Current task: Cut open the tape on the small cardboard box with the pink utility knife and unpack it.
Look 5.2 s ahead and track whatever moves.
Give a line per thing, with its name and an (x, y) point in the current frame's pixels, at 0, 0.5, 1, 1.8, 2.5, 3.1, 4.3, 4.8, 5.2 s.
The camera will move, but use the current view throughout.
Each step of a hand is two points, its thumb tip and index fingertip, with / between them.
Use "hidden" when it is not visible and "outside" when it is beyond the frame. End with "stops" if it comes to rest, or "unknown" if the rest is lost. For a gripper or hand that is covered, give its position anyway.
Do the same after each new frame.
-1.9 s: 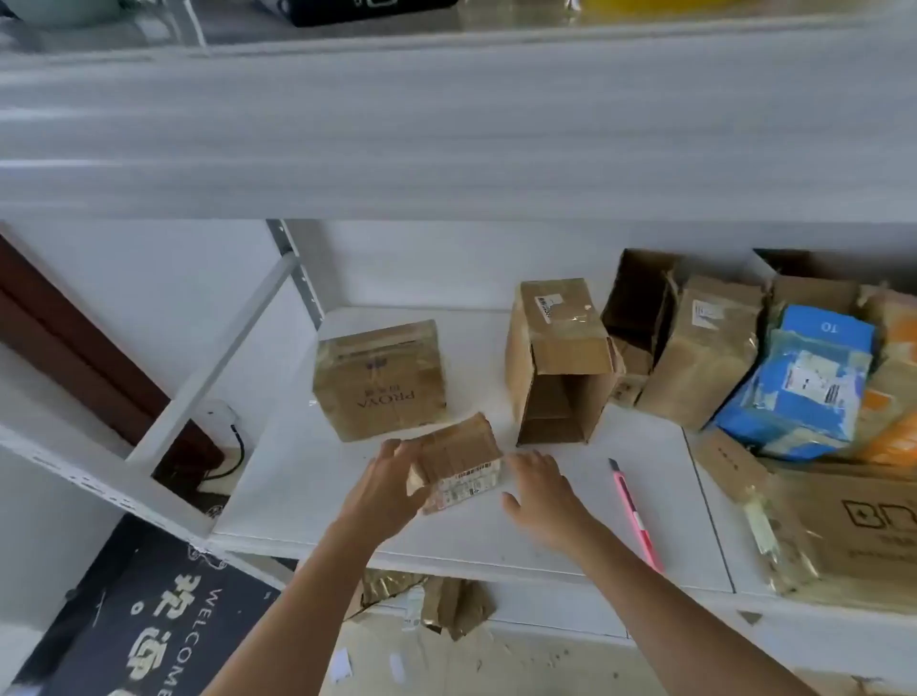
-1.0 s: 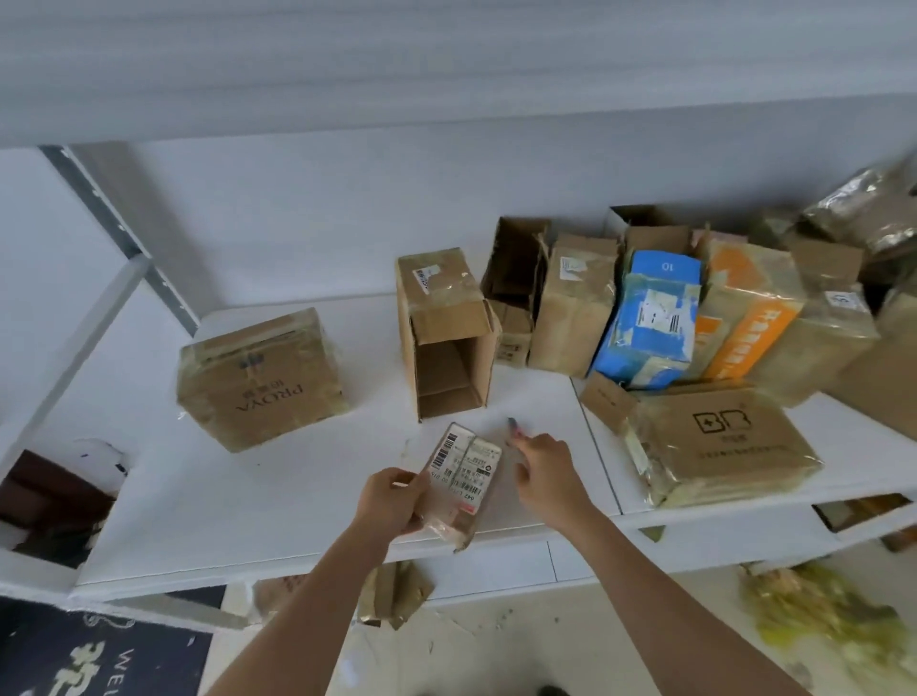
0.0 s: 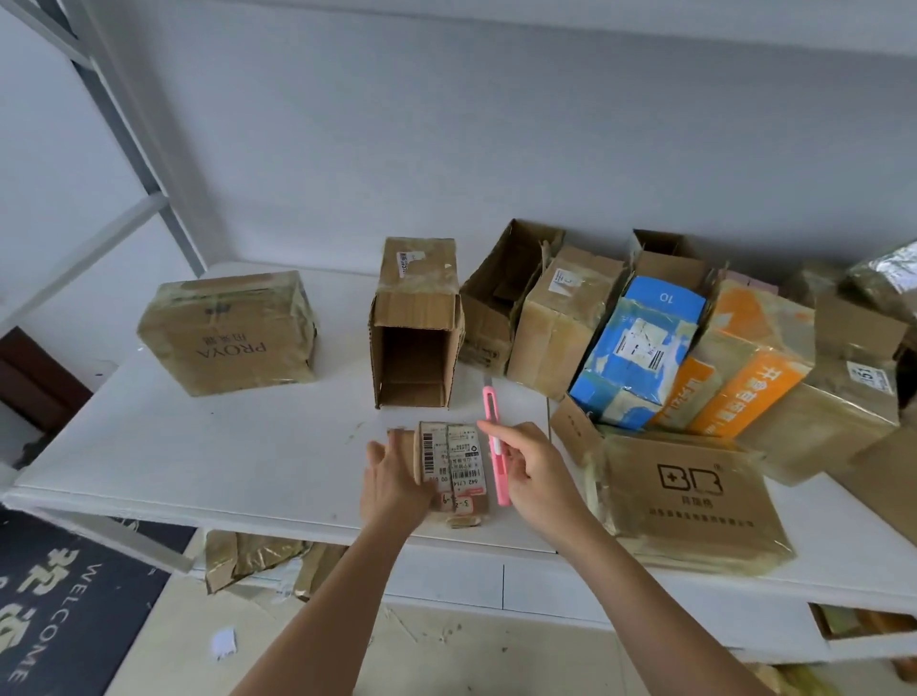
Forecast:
small cardboard box with white label: (447, 471) (457, 496) (448, 501) (449, 502) (453, 500) (459, 499) (455, 509) stops
pink utility knife: (496, 445) (506, 473) (485, 497) (479, 482) (512, 509) (554, 544) (606, 530) (588, 529) (587, 534)
left hand: (431, 483)/(409, 444) (457, 512)/(429, 450) (458, 515)/(427, 449) (455, 515)/(428, 450) (454, 514)/(429, 450) (456, 516)/(430, 449) (465, 514)/(413, 459) (452, 508)/(438, 455) (448, 510)/(437, 456)
right hand: (507, 455)/(476, 421) (500, 453)/(484, 440) (479, 475)/(472, 465) (464, 462)/(458, 450) (479, 486)/(473, 481) (500, 516)/(491, 515) (520, 493)/(514, 488) (520, 495)/(513, 493) (520, 502)/(511, 502)

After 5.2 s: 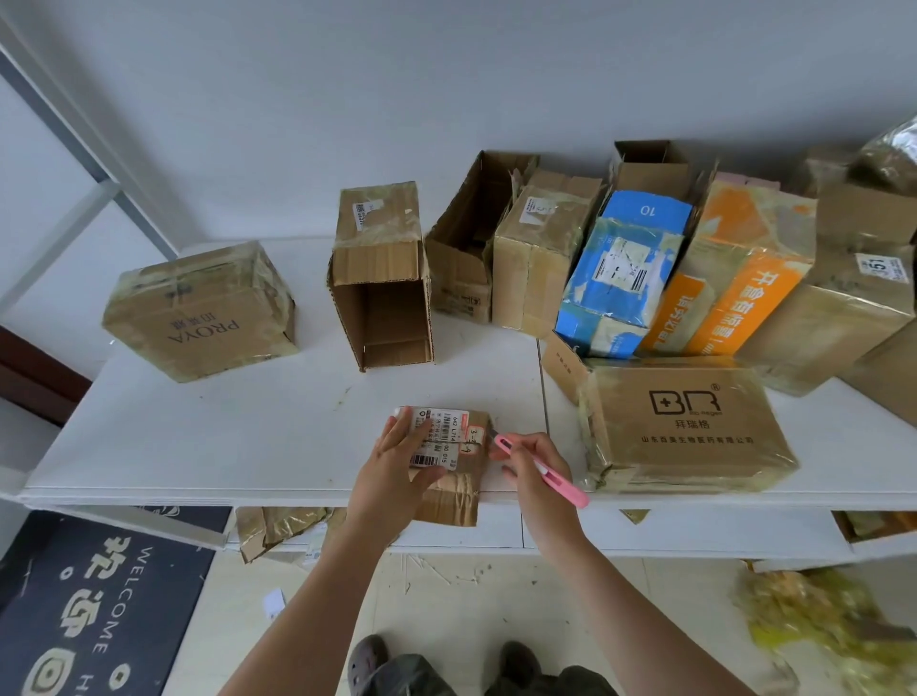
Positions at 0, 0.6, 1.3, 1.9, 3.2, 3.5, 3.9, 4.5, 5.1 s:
small cardboard box with white label: (446, 464) (448, 463) (447, 462) (439, 471) (448, 444) stops
pink utility knife: (542, 471) (539, 477) (540, 504) (541, 479) (524, 485) (531, 489) (537, 508) (543, 504) (536, 516)
left hand: (441, 462)/(425, 411) (444, 460)/(425, 410) (445, 460)/(426, 408) (446, 446)/(387, 407) (441, 477)/(412, 412) stops
right hand: (512, 446)/(502, 447) (511, 448)/(502, 450) (499, 477)/(495, 484) (515, 445)/(510, 444) (505, 444)/(496, 445) (507, 456)/(497, 458) (501, 469)/(495, 473) (504, 465)/(499, 474) (503, 479)/(498, 488)

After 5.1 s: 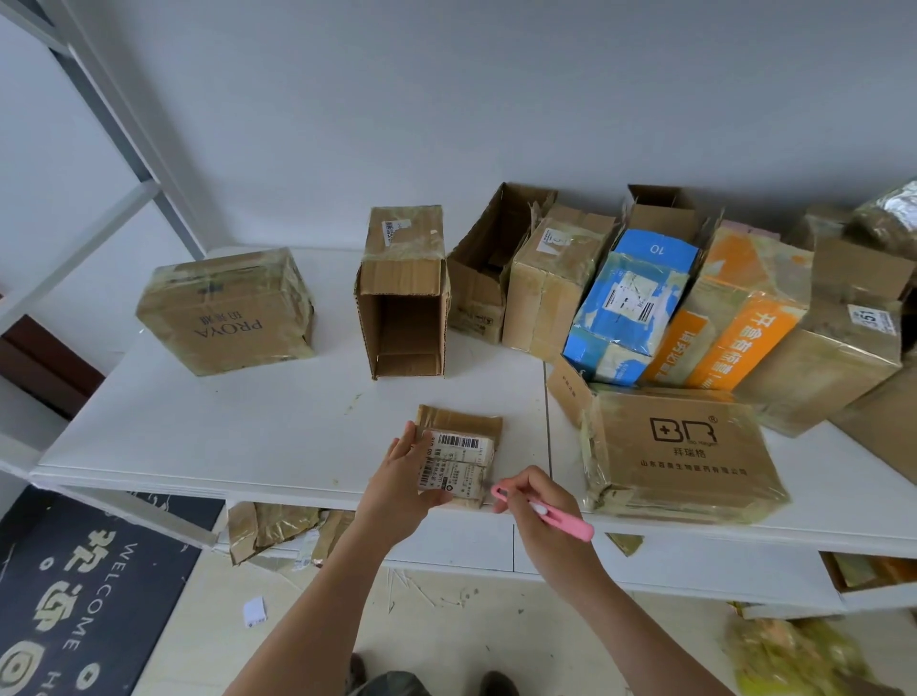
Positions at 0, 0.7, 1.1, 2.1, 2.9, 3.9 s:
small cardboard box with white label: (457, 456) (451, 451) (449, 454) (403, 459) (415, 437) (434, 430)
pink utility knife: (546, 512) (542, 471) (479, 439) stops
left hand: (443, 489)/(423, 422) (449, 467)/(412, 418) (437, 472)/(402, 423) (392, 479)/(378, 479) (391, 444)/(385, 436) (404, 436)/(409, 422)
right hand: (506, 490)/(500, 498) (532, 445)/(526, 446) (511, 456)/(502, 402) (407, 465)/(427, 441) (414, 455)/(440, 441) (429, 435)/(460, 408)

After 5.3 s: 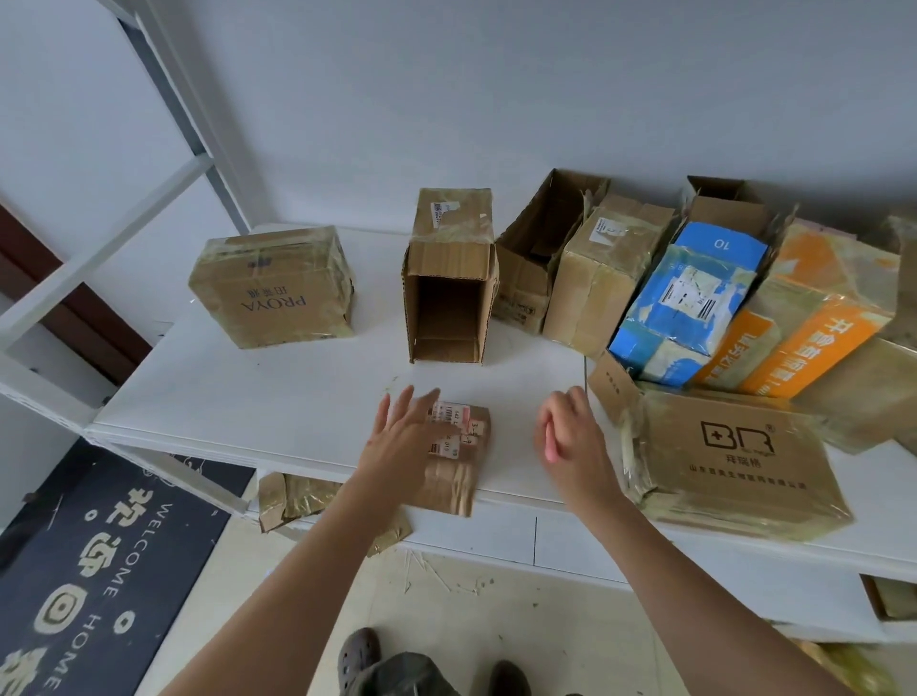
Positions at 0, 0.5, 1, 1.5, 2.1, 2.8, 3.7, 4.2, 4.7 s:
small cardboard box with white label: (447, 455) (432, 449) (428, 451) (433, 452) (431, 445) (434, 439) (453, 429) stops
pink utility knife: (550, 438) (511, 438) (500, 447) (515, 453) (515, 411) stops
left hand: (419, 454)/(457, 418) (437, 455)/(417, 417) (430, 462)/(422, 416) (427, 466)/(424, 423) (431, 467)/(375, 411) (438, 448)/(410, 419) (435, 439)/(425, 391) (429, 428)/(425, 377) (457, 446)/(423, 365)
right hand: (552, 429)/(547, 427) (473, 431)/(474, 429) (465, 447)/(464, 450) (479, 458)/(488, 460) (499, 442)/(472, 401) (470, 450)/(459, 421) (450, 436)/(475, 423) (467, 452)/(467, 410) (467, 442)/(480, 373)

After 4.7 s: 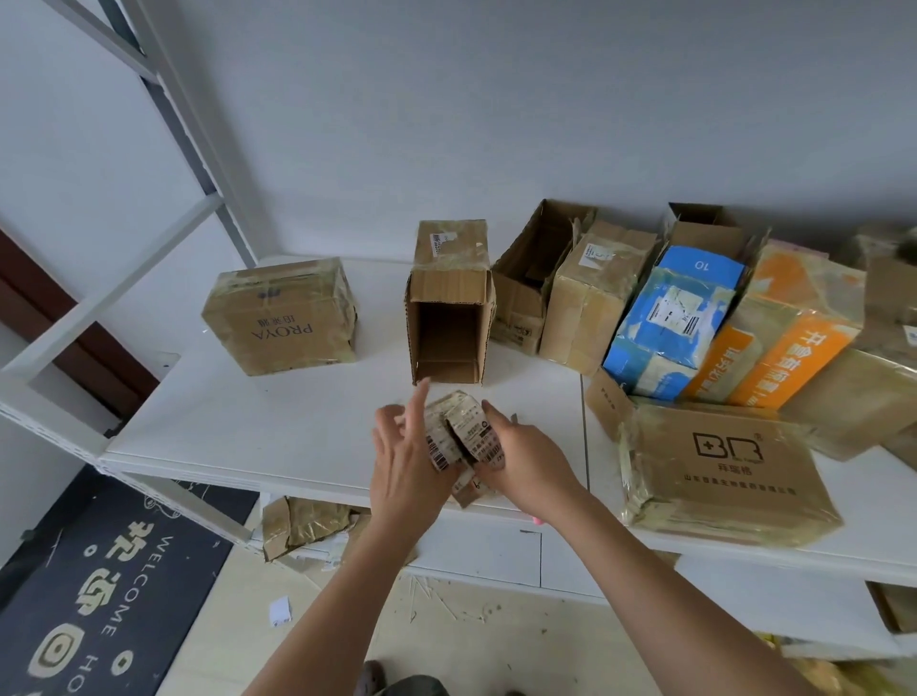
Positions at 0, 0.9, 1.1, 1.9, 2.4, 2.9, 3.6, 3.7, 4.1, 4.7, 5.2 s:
small cardboard box with white label: (457, 442) (453, 480) (457, 482) (463, 479) (463, 482) (462, 479) (455, 475) (461, 475) (459, 473) (456, 465) (455, 465)
pink utility knife: (537, 519) (520, 472) (557, 445) (545, 458) (547, 476) (557, 463) (547, 458) (527, 472) (533, 462) (545, 465) (543, 469)
left hand: (461, 463)/(427, 386) (436, 447)/(450, 407) (440, 462)/(457, 408) (450, 443)/(449, 411) (449, 445)/(448, 414) (452, 441)/(455, 411) (447, 434)/(431, 411) (448, 430)/(431, 409) (482, 489)/(464, 440) (475, 471)/(458, 438) (470, 471)/(455, 439)
right hand: (471, 459)/(481, 392) (532, 451)/(529, 444) (528, 436)/(532, 432) (507, 434)/(507, 438) (499, 456)/(502, 464) (520, 445)/(523, 447) (526, 451)/(525, 444) (505, 460)/(504, 455) (506, 443)/(509, 434) (506, 449)/(503, 445) (495, 459)/(494, 463)

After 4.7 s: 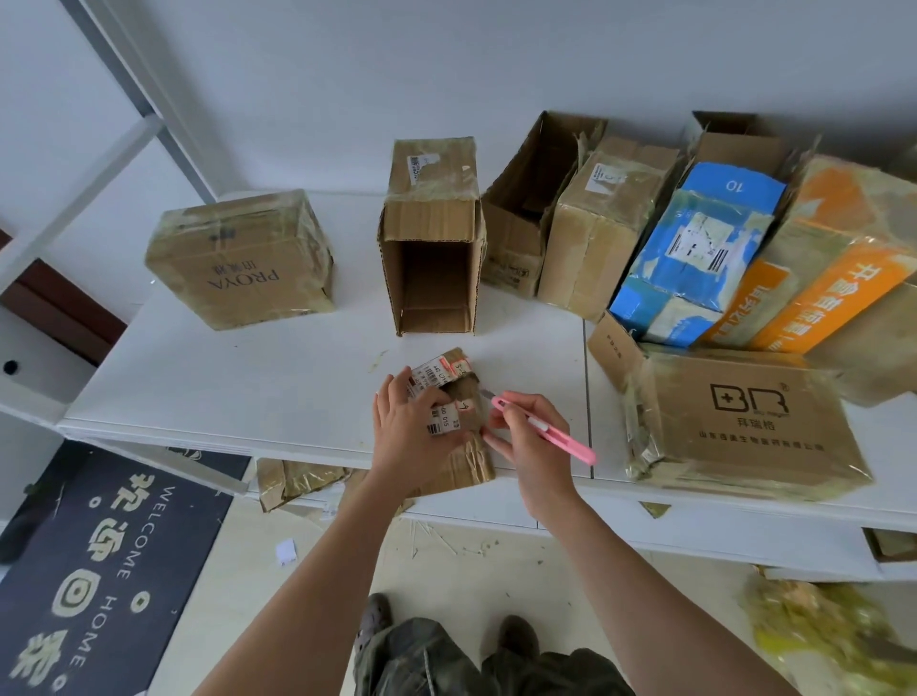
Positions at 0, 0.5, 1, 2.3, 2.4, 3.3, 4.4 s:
small cardboard box with white label: (446, 423) (445, 423) (444, 422) (435, 388) (434, 388) (450, 397) (444, 372)
pink utility knife: (543, 428) (541, 432) (550, 404) (558, 389) stops
left hand: (467, 430)/(448, 394) (461, 430)/(444, 395) (468, 426)/(441, 387) (416, 377)/(399, 379) (418, 380)/(398, 347) (425, 360)/(424, 367) (385, 363)/(391, 370)
right hand: (499, 407)/(496, 402) (488, 417)/(487, 423) (556, 394)/(544, 372) (444, 387)/(465, 331) (439, 393)/(466, 330) (446, 386)/(474, 342) (493, 355)/(497, 367)

